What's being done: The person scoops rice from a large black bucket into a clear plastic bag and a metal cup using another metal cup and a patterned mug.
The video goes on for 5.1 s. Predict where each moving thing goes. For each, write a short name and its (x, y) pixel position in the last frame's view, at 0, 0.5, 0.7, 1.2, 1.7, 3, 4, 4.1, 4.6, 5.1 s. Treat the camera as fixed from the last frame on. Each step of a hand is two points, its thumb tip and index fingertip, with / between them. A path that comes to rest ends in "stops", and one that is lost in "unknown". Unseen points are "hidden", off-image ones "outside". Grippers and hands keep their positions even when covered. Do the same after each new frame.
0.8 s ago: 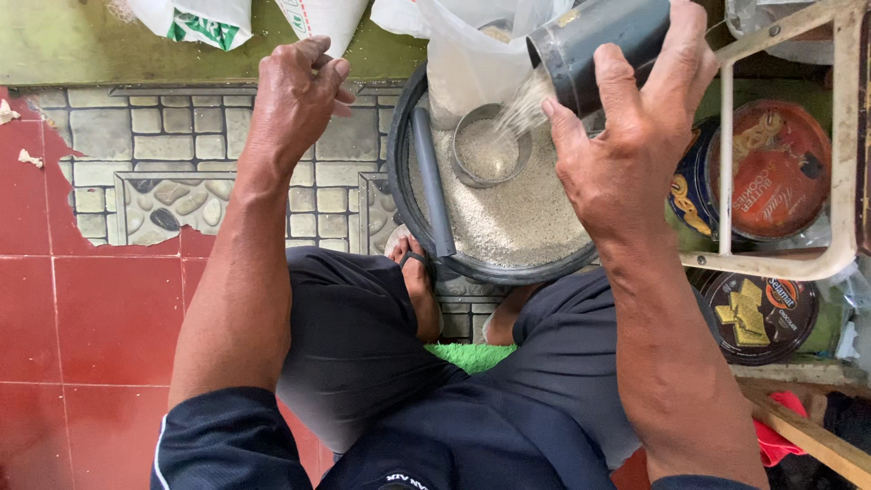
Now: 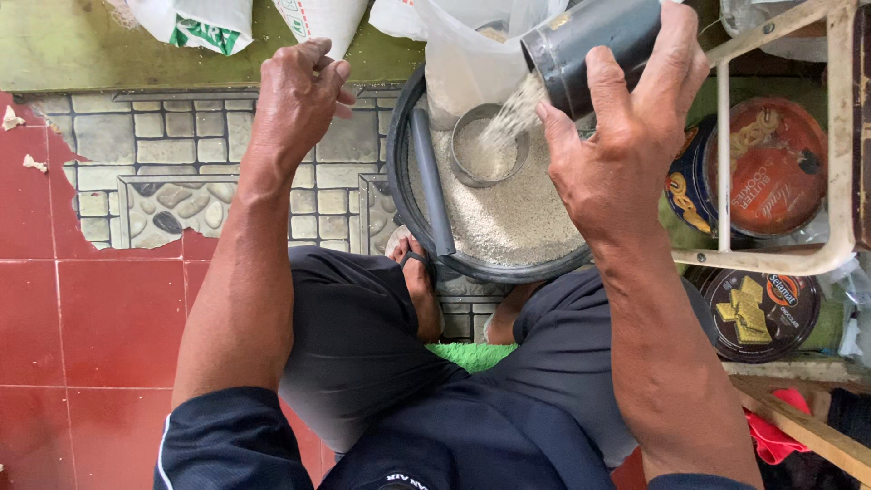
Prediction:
dark metal cup: (593, 53) (588, 49) (591, 50) (577, 55) (576, 54) (485, 218) (501, 207) stops
green and white patterned mug: hidden hidden hidden hidden hidden (587, 115) (629, 99) (617, 99) (571, 148) (561, 159)
left hand: (347, 67)/(329, 41) (348, 66)/(330, 42) (349, 65)/(329, 41) (346, 65)/(332, 42) (347, 63)/(331, 38) (453, 225)/(455, 214) (561, 257)/(562, 261) (564, 251)/(563, 250) (525, 255)/(523, 262) (520, 229)/(518, 235)
right hand: (545, 103)/(596, 60) (541, 100)/(592, 57) (541, 102)/(593, 60) (542, 108)/(584, 65) (549, 110)/(583, 62) (668, 132)/(666, 134) (607, 108)/(623, 134) (601, 143)/(618, 143) (565, 196)/(570, 200) (558, 200)/(576, 194)

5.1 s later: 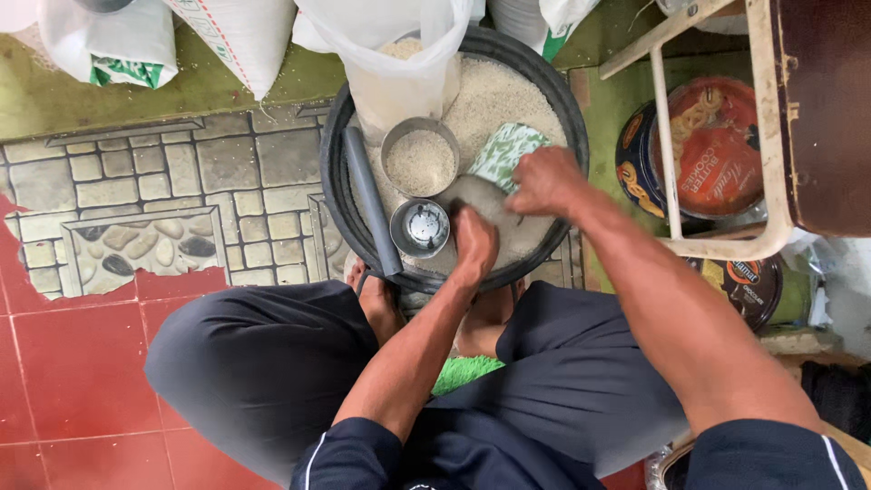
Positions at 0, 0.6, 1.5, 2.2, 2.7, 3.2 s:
dark metal cup: (419, 227) (419, 227) (424, 236) (410, 235) (485, 225) (504, 203)
green and white patterned mug: (506, 163) (511, 169) (540, 140) (559, 134) (582, 130) (595, 145)
left hand: (482, 233)/(481, 239) (481, 236)/(488, 223) (447, 254)/(446, 271) (388, 253)/(369, 230) (454, 232)/(449, 217) (470, 212)/(468, 200)
right hand: (508, 205)/(527, 196) (531, 175)/(558, 177) (558, 143)/(586, 159) (581, 146)/(631, 168) (598, 139)/(670, 162) (607, 159)/(680, 168)

